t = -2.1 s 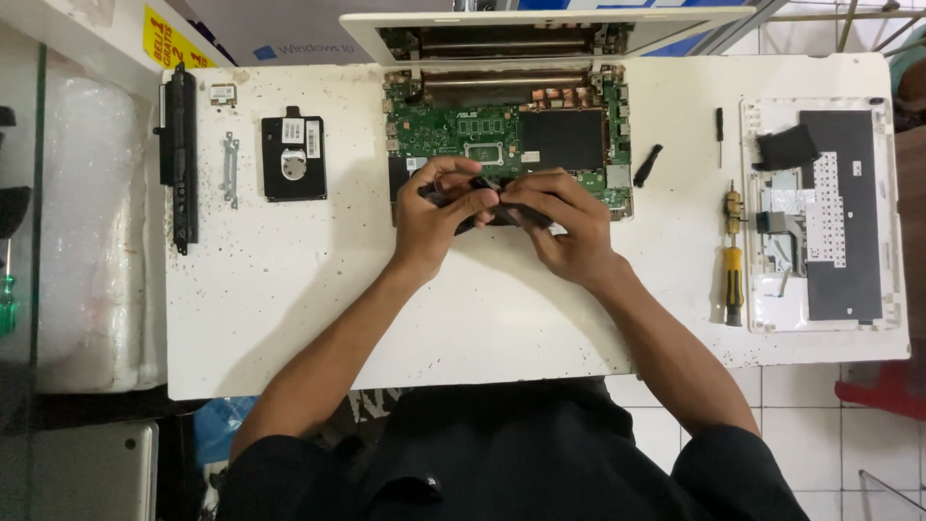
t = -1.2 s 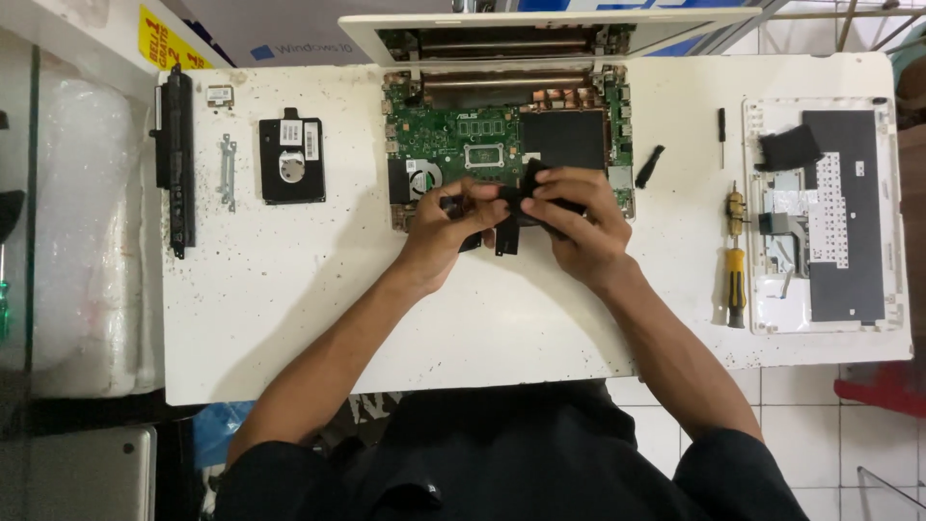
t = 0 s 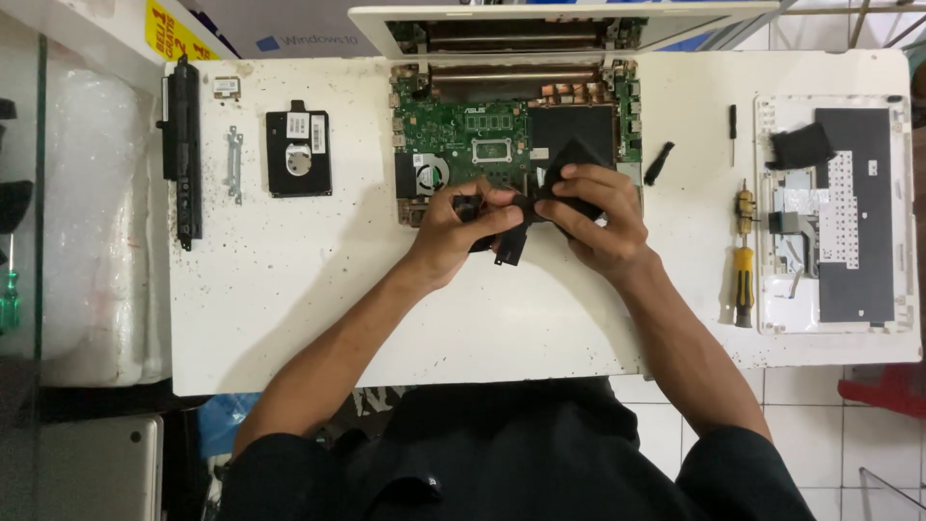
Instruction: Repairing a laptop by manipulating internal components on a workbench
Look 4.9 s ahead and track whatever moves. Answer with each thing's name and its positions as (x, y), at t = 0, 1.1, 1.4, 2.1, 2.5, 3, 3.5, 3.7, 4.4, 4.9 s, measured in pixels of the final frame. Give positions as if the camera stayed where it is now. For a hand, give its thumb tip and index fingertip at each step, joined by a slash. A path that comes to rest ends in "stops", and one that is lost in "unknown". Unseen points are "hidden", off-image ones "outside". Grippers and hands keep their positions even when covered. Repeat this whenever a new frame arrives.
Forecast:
black laptop speakers with wires: (506, 236) (510, 237) (510, 238) (514, 246) (512, 248) stops
black foam wiping pad: (570, 177) (584, 180) (581, 181) (591, 172) (579, 183) (574, 196) (573, 193) (572, 196) (584, 183) (588, 174)
left hand: (519, 213)/(513, 202) (519, 213)/(512, 207) (520, 215)/(513, 206) (519, 224)/(512, 212) (520, 224)/(515, 215) (523, 243)/(519, 232) (519, 239)/(510, 232) (523, 237)/(513, 231) stops
right hand: (554, 204)/(540, 205) (558, 208)/(551, 211) (555, 209)/(547, 212) (571, 202)/(556, 199) (548, 206)/(547, 214) (554, 243)/(545, 228) (559, 238)/(542, 226) (552, 244)/(544, 237) (560, 222)/(552, 218) (556, 210)/(553, 206)

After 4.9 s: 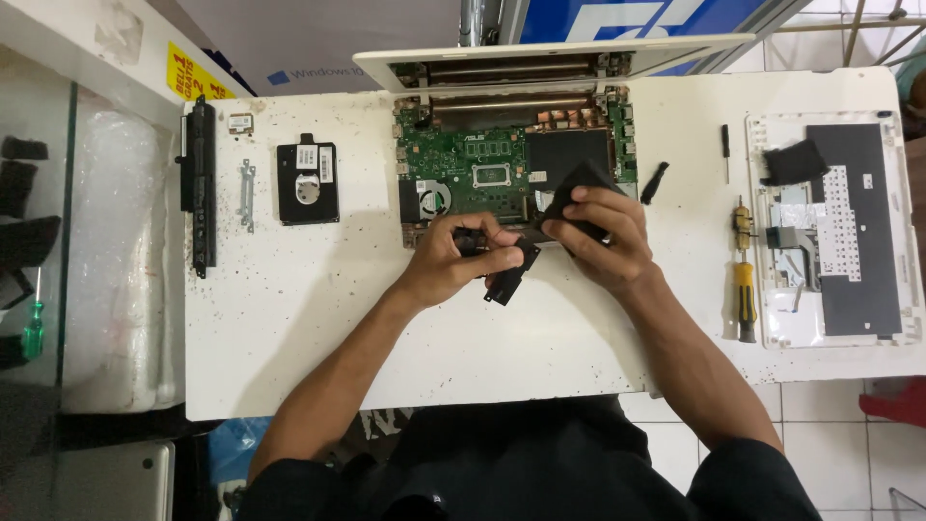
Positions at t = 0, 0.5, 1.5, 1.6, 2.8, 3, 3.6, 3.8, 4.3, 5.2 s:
black laptop speakers with wires: (506, 274) (503, 270) (496, 273) (496, 266) (494, 263) (493, 263) (496, 263) (498, 260) (505, 247) (509, 246)
black foam wiping pad: (579, 195) (567, 198) (558, 199) (558, 207) (554, 200) (557, 194) (559, 194) (559, 194) (562, 197) (569, 202)
left hand: (517, 256)/(510, 246) (515, 254)/(511, 245) (512, 252)/(509, 241) (511, 249)/(505, 240) (510, 242)/(502, 239) (511, 243)/(503, 239) (512, 242)/(504, 236) (512, 240)/(506, 234) (517, 232)/(509, 215) (517, 231)/(511, 216)
right hand: (550, 231)/(547, 227) (546, 229)/(543, 228) (544, 232)/(534, 226) (543, 243)/(535, 235) (555, 219)/(531, 227) (554, 206)/(533, 218) (554, 205)/(531, 218) (561, 201)/(536, 207) (554, 207)/(539, 212) (558, 217)/(542, 218)

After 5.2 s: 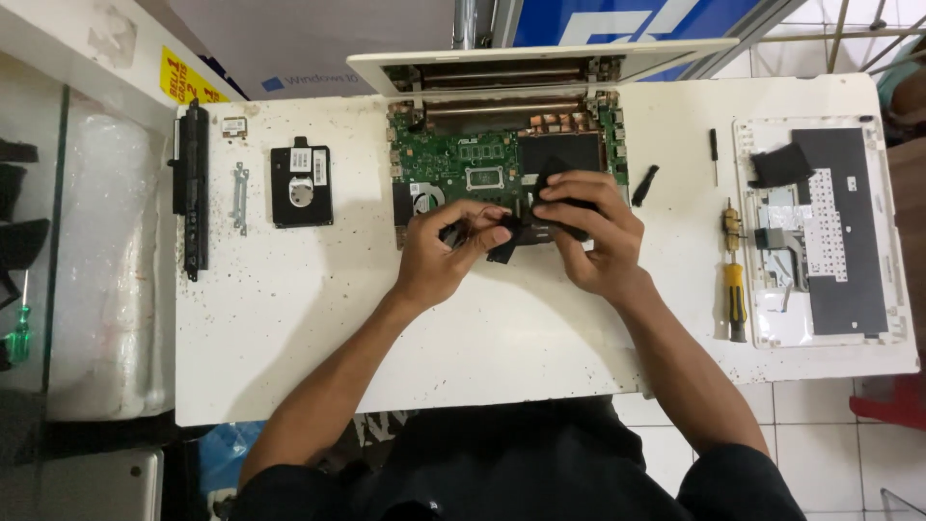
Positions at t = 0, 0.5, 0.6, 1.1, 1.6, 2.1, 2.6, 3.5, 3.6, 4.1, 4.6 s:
black laptop speakers with wires: (501, 240) (485, 234) (482, 235) (475, 244) (499, 239) (497, 235) (501, 233) (493, 230) stops
black foam wiping pad: (560, 195) (547, 201) (548, 197) (536, 207) (542, 203) (541, 219) (537, 213) (525, 222) (528, 215) (519, 213) (520, 226)
left hand: (509, 226)/(502, 211) (509, 231)/(496, 224) (509, 230)/(494, 228) (505, 231)/(492, 239) (503, 225)/(494, 207) (496, 218)/(498, 195) (498, 218)/(499, 195) (495, 217)/(495, 192) (490, 217)/(489, 190) stops
right hand: (550, 211)/(533, 212) (530, 222)/(514, 226) (532, 221)/(519, 221) (514, 230)/(504, 233) (531, 219)/(519, 219) (531, 232)/(521, 236) (530, 223)/(521, 229) (513, 232)/(514, 227) (517, 225)/(514, 221) (514, 218)/(509, 218) (524, 215)/(508, 222)

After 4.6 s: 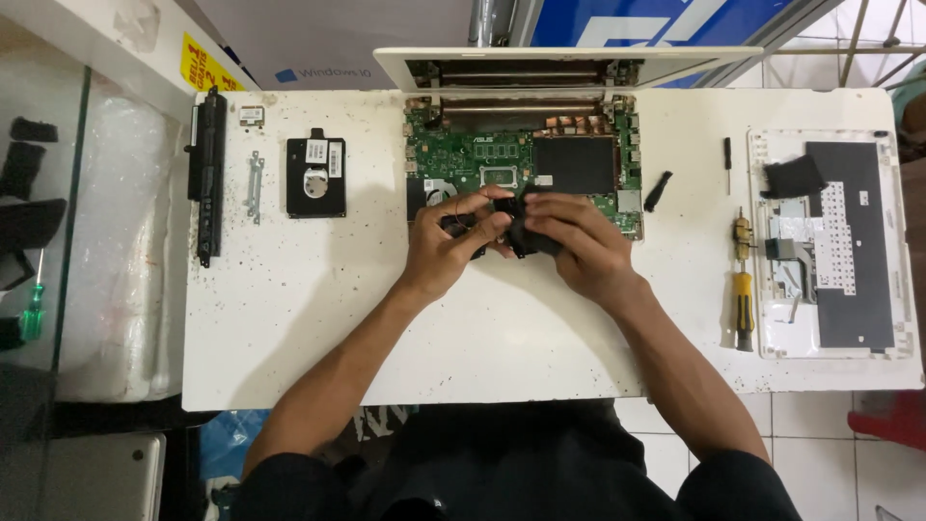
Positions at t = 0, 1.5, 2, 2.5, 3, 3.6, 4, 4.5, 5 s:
black laptop speakers with wires: (508, 226) (500, 215) (458, 180) (456, 180) (463, 180) (464, 185) (462, 185) (445, 175) (459, 178)
black foam wiping pad: (538, 229) (577, 228) (543, 234) (516, 248) (507, 258) (491, 253) (496, 272) (702, 161) (530, 238)
left hand: (505, 214)/(507, 192) (497, 204)/(496, 183) (446, 171)/(443, 151) (446, 171)/(440, 148) (451, 171)/(451, 152) (451, 176)/(450, 155) (451, 178)/(458, 174) (432, 168)/(426, 142) (449, 169)/(437, 149)
right hand: (543, 218)/(527, 224) (572, 220)/(558, 227) (534, 240)/(526, 235) (513, 256)/(510, 251) (501, 270)/(492, 250) (488, 256)/(480, 246) (481, 279)/(471, 259) (710, 154)/(715, 135) (523, 245)/(523, 248)

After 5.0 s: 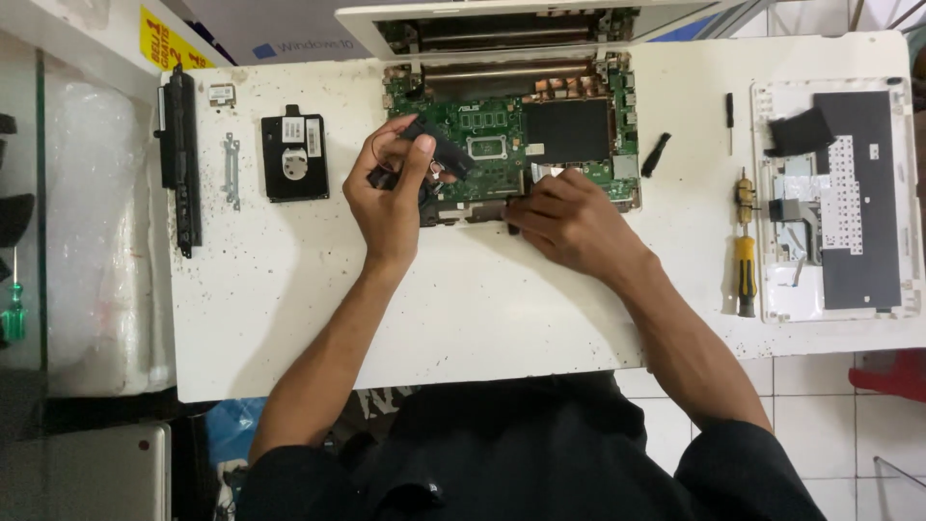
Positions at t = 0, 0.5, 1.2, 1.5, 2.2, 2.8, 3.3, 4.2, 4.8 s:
black laptop speakers with wires: (440, 151) (450, 159) (461, 163) (471, 170) (467, 204) (488, 199) (487, 208) (507, 220) (489, 213)
black foam wiping pad: (519, 211) (561, 211) (548, 229) (647, 137) (527, 210) (547, 211) (544, 207) (549, 203) (561, 179)
left hand: (428, 141)/(415, 120) (439, 146)/(426, 126) (447, 150)/(434, 132) (462, 164)/(453, 138) (483, 184)/(468, 188) (494, 203)/(498, 164) (506, 206)/(479, 194) (518, 220)/(503, 206) (511, 210)/(476, 235)
right hand: (513, 219)/(513, 222) (548, 219)/(548, 207) (525, 242)/(530, 233) (660, 127)/(664, 107) (509, 229)/(498, 221) (534, 226)/(533, 200) (527, 218)/(518, 206) (547, 205)/(536, 203) (562, 180)/(543, 179)

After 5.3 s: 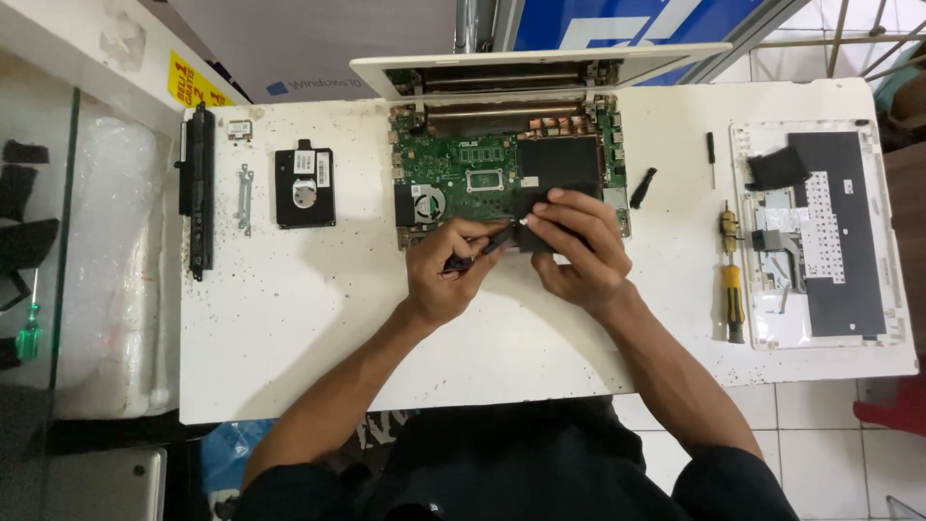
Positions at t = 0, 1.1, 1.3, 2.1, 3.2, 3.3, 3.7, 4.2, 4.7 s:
black laptop speakers with wires: (488, 246) (486, 240) (494, 241) (483, 222) (489, 228) (483, 225) (483, 222) (480, 215) (487, 233)
black foam wiping pad: (543, 226) (520, 234) (548, 210) (580, 193) (568, 194) (543, 215) (544, 210) (535, 225) (527, 220)
left hand: (504, 239)/(477, 265) (498, 235)/(478, 260) (501, 236)/(483, 264) (482, 215)/(450, 232) (492, 227)/(459, 243) (502, 229)/(458, 245) (492, 224)/(460, 241) (493, 225)/(496, 194) (510, 242)/(513, 243)
right hand: (540, 225)/(525, 223) (499, 260)/(490, 251) (539, 210)/(528, 204) (563, 198)/(550, 190) (561, 198)/(546, 196) (535, 222)/(518, 220) (539, 209)/(524, 203) (526, 220)/(516, 219) (525, 230)/(515, 212)

